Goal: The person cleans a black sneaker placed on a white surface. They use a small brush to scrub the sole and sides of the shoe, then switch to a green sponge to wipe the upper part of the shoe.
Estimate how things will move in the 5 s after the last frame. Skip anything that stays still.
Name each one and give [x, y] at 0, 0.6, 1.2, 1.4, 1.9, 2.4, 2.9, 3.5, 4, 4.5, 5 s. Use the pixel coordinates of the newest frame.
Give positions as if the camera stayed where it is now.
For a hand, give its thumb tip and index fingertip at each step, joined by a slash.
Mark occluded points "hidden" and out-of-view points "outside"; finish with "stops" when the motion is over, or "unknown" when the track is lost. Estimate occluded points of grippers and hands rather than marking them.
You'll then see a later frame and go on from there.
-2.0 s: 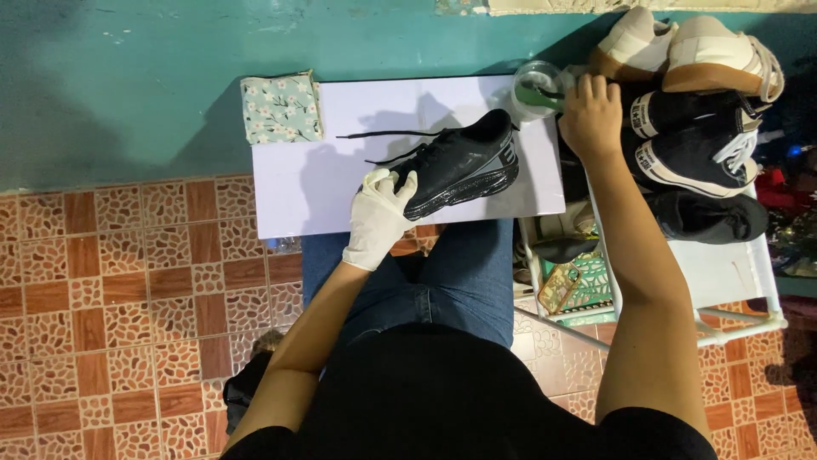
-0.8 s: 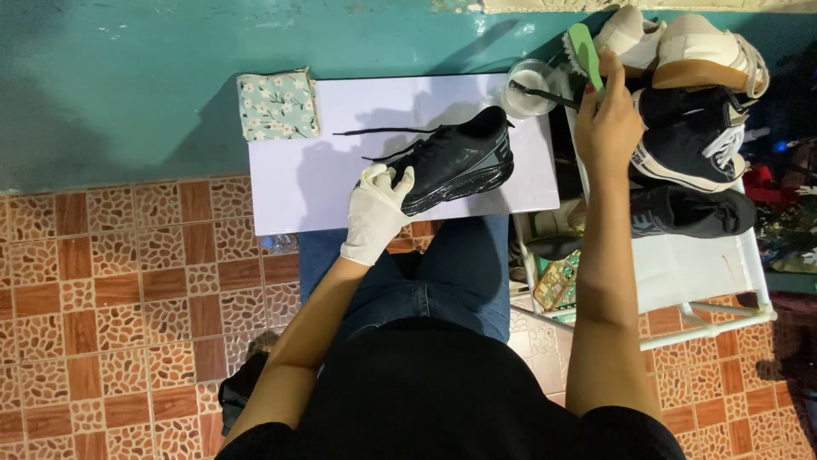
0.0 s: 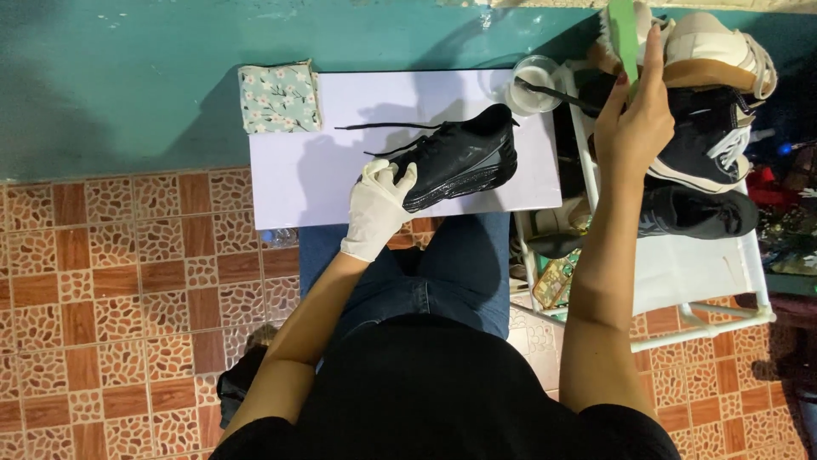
green scrub brush: [623, 36] [599, 61] [561, 74] [636, 24] [555, 89] [677, 40] [676, 31] [542, 150] [503, 162] [508, 166] [494, 168]
left hand: [399, 194]/[411, 168] [402, 195]/[415, 169] [403, 197]/[415, 171] [401, 191]/[414, 168] [415, 210]/[415, 174] [404, 196]/[415, 168] [402, 194]/[413, 166] [421, 210]/[416, 167] stops
right hand: [626, 87]/[656, 35] [608, 105]/[620, 59] [570, 114]/[569, 83] [637, 93]/[648, 44] [563, 123]/[561, 92] [629, 101]/[659, 68] [661, 97]/[713, 50] [532, 187]/[554, 151] [504, 200]/[501, 170] [507, 204]/[504, 174] [497, 199]/[493, 179]

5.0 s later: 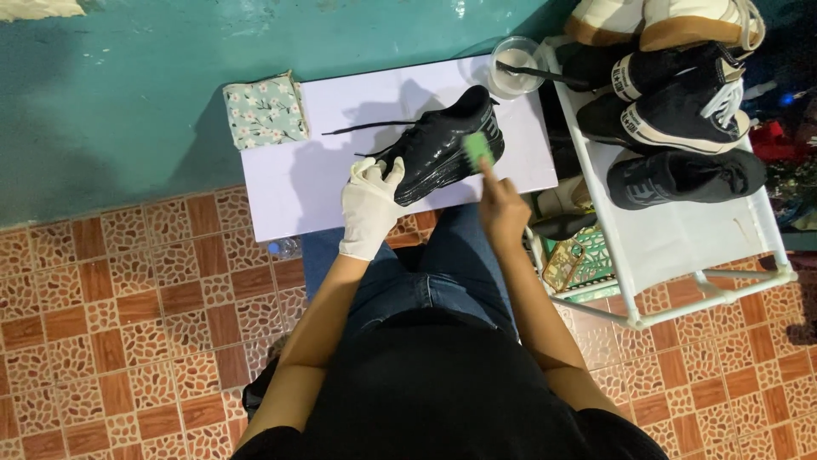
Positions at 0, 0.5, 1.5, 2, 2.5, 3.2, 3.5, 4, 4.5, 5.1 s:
black sneaker: [440, 149] [440, 149] [439, 151] [438, 151] [438, 150] [442, 156] [442, 155] [439, 159] [394, 164] [383, 157]
green scrub brush: [479, 152] [476, 151] [470, 142] [477, 132] [489, 123] [505, 128] [507, 118] [505, 126] [469, 184] [467, 217]
left hand: [413, 201]/[401, 160] [415, 203]/[401, 161] [414, 201]/[400, 163] [413, 203]/[401, 163] [415, 201]/[401, 162] [412, 204]/[403, 166] [412, 202]/[405, 166] [409, 206]/[404, 169] [333, 152]/[335, 138] [435, 210]/[456, 178]
right hand: [486, 184]/[478, 164] [482, 182]/[477, 167] [483, 172]/[469, 149] [488, 165]/[476, 138] [498, 157]/[493, 128] [513, 139]/[507, 116] [517, 133]/[508, 109] [516, 145]/[508, 124] [481, 208]/[476, 184] [474, 233]/[472, 220]

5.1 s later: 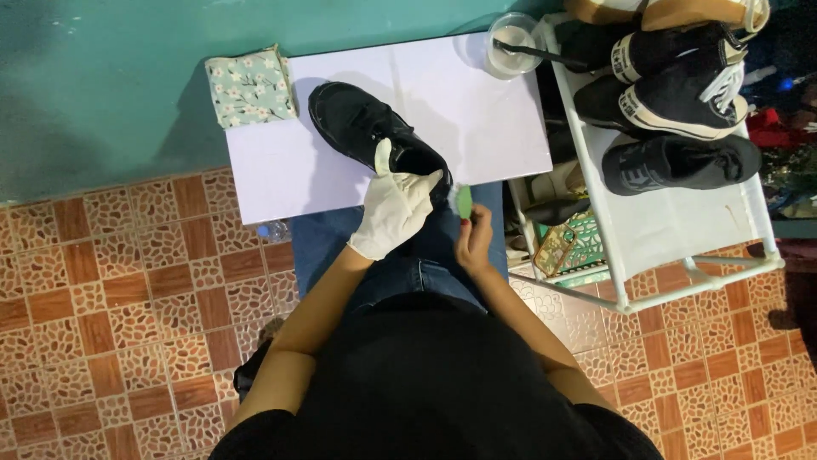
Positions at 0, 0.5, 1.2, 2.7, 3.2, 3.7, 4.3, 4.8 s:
green scrub brush: [463, 203] [467, 196] [454, 186] [451, 192] [452, 225] [438, 214] [446, 202] [446, 191]
left hand: [430, 194]/[452, 161] [432, 176]/[430, 169] [427, 176]/[417, 175] [430, 178]/[416, 193] [449, 214]/[437, 187] [444, 191]/[431, 178] stops
right hand: [470, 219]/[468, 206] [485, 179]/[482, 208] [466, 150]/[478, 173] [469, 154]/[473, 183] [467, 195]/[475, 215] [457, 180]/[466, 207] [469, 171]/[473, 198] [467, 163]/[462, 190]

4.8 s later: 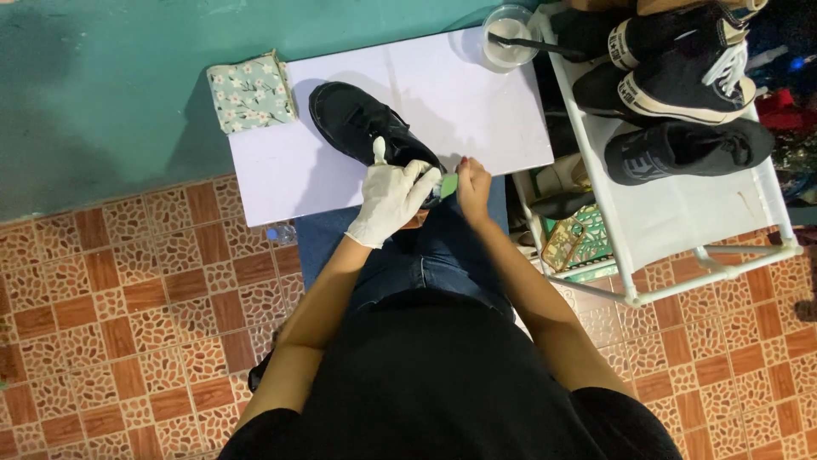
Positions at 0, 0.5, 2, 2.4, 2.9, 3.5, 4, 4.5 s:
black sneaker: [374, 137] [376, 136] [412, 180] [407, 176] [408, 178] [410, 168] [417, 170] [419, 173]
green scrub brush: [447, 185] [447, 185] [445, 212] [443, 198] [428, 191] [403, 217] [411, 211] [432, 189]
left hand: [441, 179]/[428, 171] [425, 183]/[424, 179] [391, 186]/[388, 193] [379, 180]/[378, 185] [357, 165]/[354, 178] [368, 170]/[354, 194] [381, 175]/[374, 189] [372, 175]/[365, 188]
right hand: [467, 156]/[463, 183] [467, 172]/[462, 207] [457, 181]/[475, 202] [457, 171]/[470, 193] [451, 183]/[458, 208] [429, 204]/[436, 223] [434, 204]/[442, 226] [456, 189]/[462, 212]

